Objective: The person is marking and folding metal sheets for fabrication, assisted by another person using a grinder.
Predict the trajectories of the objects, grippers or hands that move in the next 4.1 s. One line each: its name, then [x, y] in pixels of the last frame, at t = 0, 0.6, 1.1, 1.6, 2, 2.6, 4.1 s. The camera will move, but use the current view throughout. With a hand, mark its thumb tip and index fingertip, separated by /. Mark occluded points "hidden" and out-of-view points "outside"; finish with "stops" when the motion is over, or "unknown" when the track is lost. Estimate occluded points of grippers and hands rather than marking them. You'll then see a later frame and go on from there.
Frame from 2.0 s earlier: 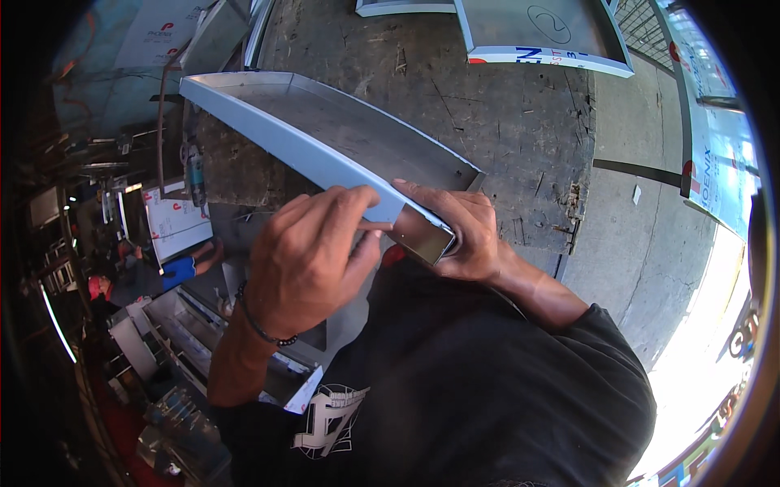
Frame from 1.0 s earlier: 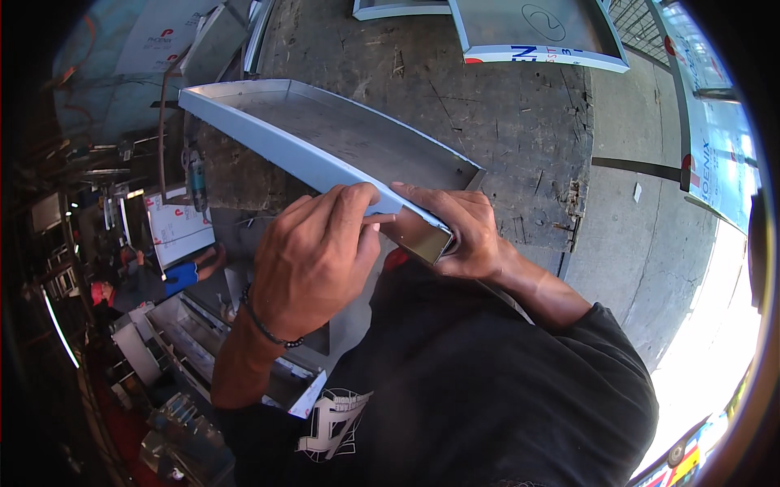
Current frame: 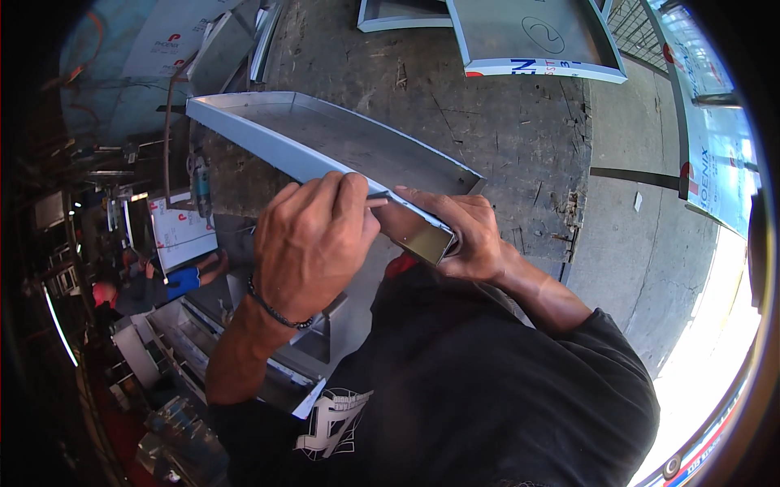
folded stainless steel tray with protective film: [347, 153] [344, 148] [342, 152] [326, 144] [322, 145] [367, 113] [452, 70]
small copper tube tool: [375, 202] [387, 193] [300, 138] [223, 103] hidden hidden hidden
left hand: [362, 204]/[358, 191] [398, 195]/[375, 193] [303, 133]/[291, 147] [223, 98]/[213, 110] [145, 124]/[143, 132] [270, 245]/[269, 248] [309, 215]/[312, 216]
right hand: [418, 248]/[403, 185] [417, 253]/[407, 184] [417, 232]/[410, 177] [428, 225]/[421, 170] [436, 228]/[436, 175] [485, 189]/[517, 131] [630, 191]/[640, 172]

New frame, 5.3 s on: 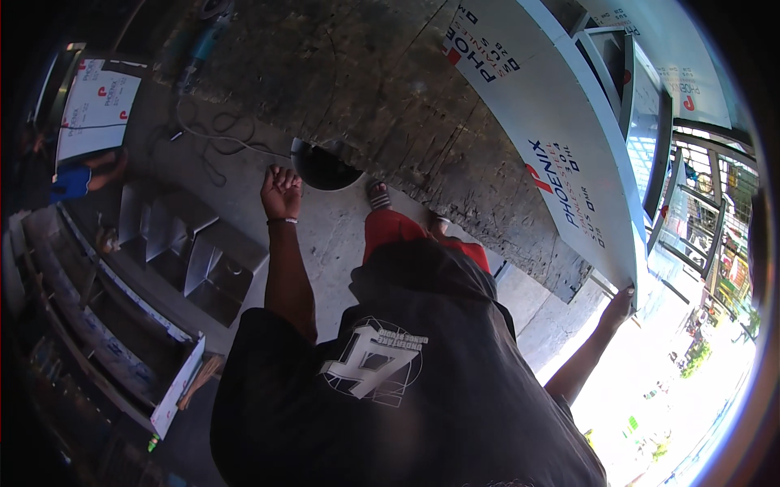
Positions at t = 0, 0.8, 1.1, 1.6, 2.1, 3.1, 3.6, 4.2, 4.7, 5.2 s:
folded stainless steel tray with protective film: [561, 140] [577, 218] [606, 216] [609, 241] [609, 239] [605, 238] [606, 237] [600, 233] [599, 237] [585, 240]
small copper tube tool: hidden hidden [651, 295] [631, 311] [624, 311] [619, 315] [620, 310] [604, 298] [599, 283] [609, 268]
left hand: [271, 164]/[276, 172] [630, 304]/[627, 271] [651, 313]/[645, 297] [630, 326]/[628, 312] [621, 321]/[623, 309] [616, 324]/[618, 314] [618, 317]/[619, 308] [603, 304]/[604, 292] [601, 284]/[598, 277] [612, 267]/[611, 263]
right hand: [626, 286]/[633, 275] [584, 292]/[600, 283] [579, 298]/[592, 298] [582, 303]/[600, 298] [576, 301]/[597, 295] [571, 300]/[591, 296] [574, 298]/[593, 297] [569, 296]/[587, 293] [566, 301]/[590, 288] [564, 302]/[584, 292]

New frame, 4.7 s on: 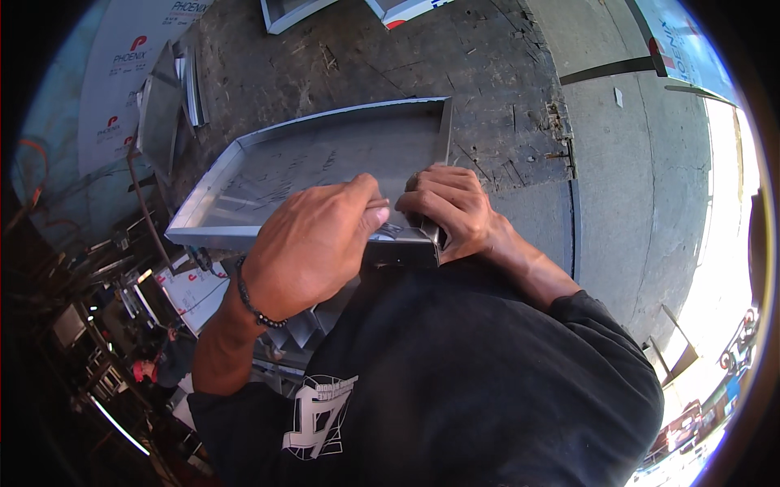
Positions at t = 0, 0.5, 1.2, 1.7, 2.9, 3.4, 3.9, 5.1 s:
folded stainless steel tray with protective film: [323, 164] [325, 181] [306, 187] [305, 180] [322, 173] [323, 167] [320, 151] [322, 158]
small copper tube tool: [378, 203] [308, 210] [379, 157] [362, 165] [392, 223] [408, 234] [374, 187] [392, 227]
left hand: [376, 205]/[359, 205] [304, 209]/[292, 211] [402, 160]/[386, 164] [381, 171]/[379, 187] [401, 231]/[392, 219] [402, 235]/[393, 225] [374, 201]/[369, 194] [367, 232]/[365, 216]
right hand: [415, 239]/[411, 205] [429, 236]/[421, 211] [398, 256]/[392, 210] [409, 241]/[387, 189] [398, 256]/[386, 197] [395, 254]/[385, 193] [392, 249]/[382, 186] [398, 250]/[388, 190]

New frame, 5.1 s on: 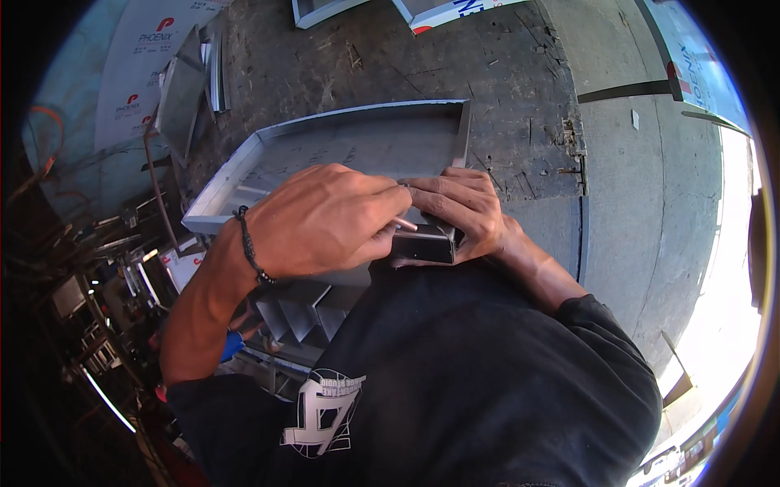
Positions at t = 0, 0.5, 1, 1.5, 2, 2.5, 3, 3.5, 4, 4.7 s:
folded stainless steel tray with protective film: [341, 152] [339, 157] [337, 168] [323, 183] [326, 178] [310, 177] [306, 174] [315, 167] [323, 173] [300, 160]
small copper tube tool: [403, 224] [369, 204] [371, 206] [253, 191] [234, 192] [219, 193] [206, 194] [171, 163] [300, 178] hidden
left hand: [379, 227]/[378, 211] [372, 212]/[356, 201] [374, 210]/[356, 208] [253, 194]/[242, 200] [334, 209]/[319, 190] [278, 190]/[270, 186] [206, 191]/[200, 188] [176, 161]/[194, 168] [292, 171]/[276, 178] [160, 212]/[161, 221]
right hand: [406, 249]/[402, 189] [405, 252]/[398, 187] [405, 251]/[399, 181] [402, 240]/[398, 169] [408, 234]/[401, 162] [408, 217]/[409, 140] [413, 201]/[416, 122] [416, 197]/[419, 117] [416, 204]/[418, 125] [424, 179]/[434, 98]

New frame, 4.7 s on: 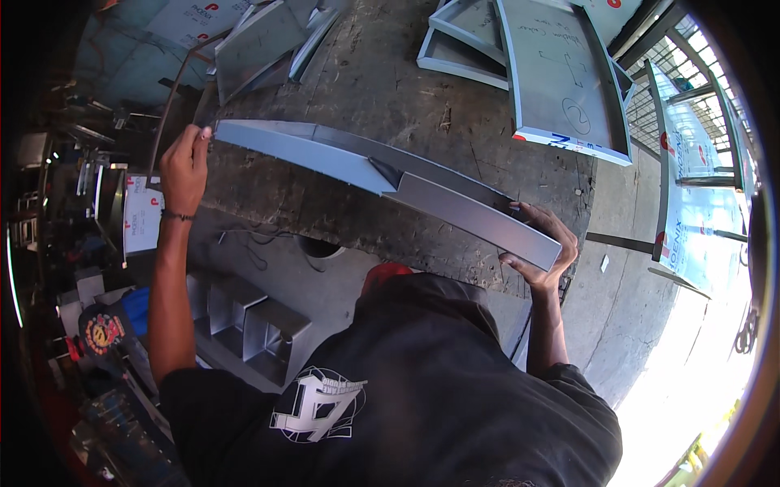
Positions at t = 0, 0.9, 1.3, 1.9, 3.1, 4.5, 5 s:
folded stainless steel tray with protective film: [396, 178] [408, 174] [404, 165] [413, 137] [411, 161] [492, 96] [496, 87]
small copper tube tool: hidden [409, 148] [377, 136] hidden [540, 163] hidden hidden
left hand: [220, 123]/[210, 133] [416, 145]/[392, 135] [372, 132]/[353, 126] [270, 121]/[252, 138] [544, 161]/[546, 146] [319, 222]/[325, 224] [315, 223]/[324, 225]
right hand: [495, 252]/[525, 200] [500, 233]/[526, 187] [501, 231]/[525, 188] [527, 206]/[549, 167] [536, 199]/[555, 150] [638, 172]/[659, 143] [617, 173]/[646, 158]

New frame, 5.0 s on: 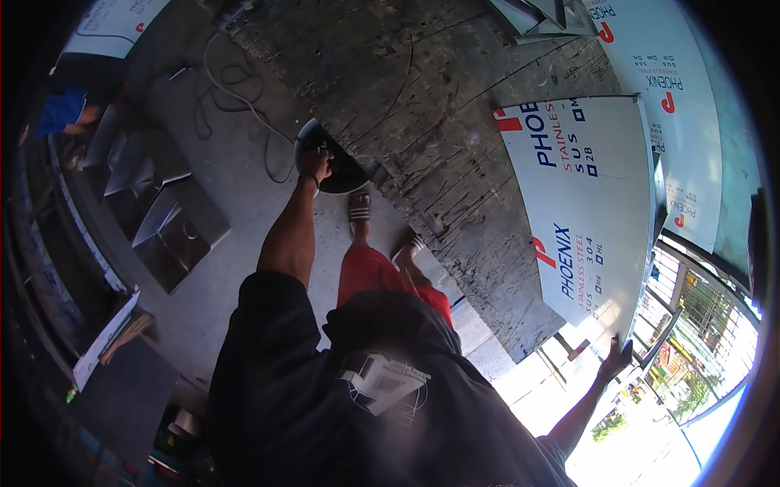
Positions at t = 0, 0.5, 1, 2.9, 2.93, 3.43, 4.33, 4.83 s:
folded stainless steel tray with protective film: [591, 201] [584, 201] [577, 203] [613, 284] [613, 285] [612, 280] stops
left hand: [317, 142]/[324, 149] [328, 156]/[318, 163] [307, 148]/[307, 163] [637, 297]/[642, 286] stops
right hand: [613, 330]/[625, 327] [604, 338]/[616, 338] [602, 336]/[615, 336] [610, 291]/[632, 287] stops

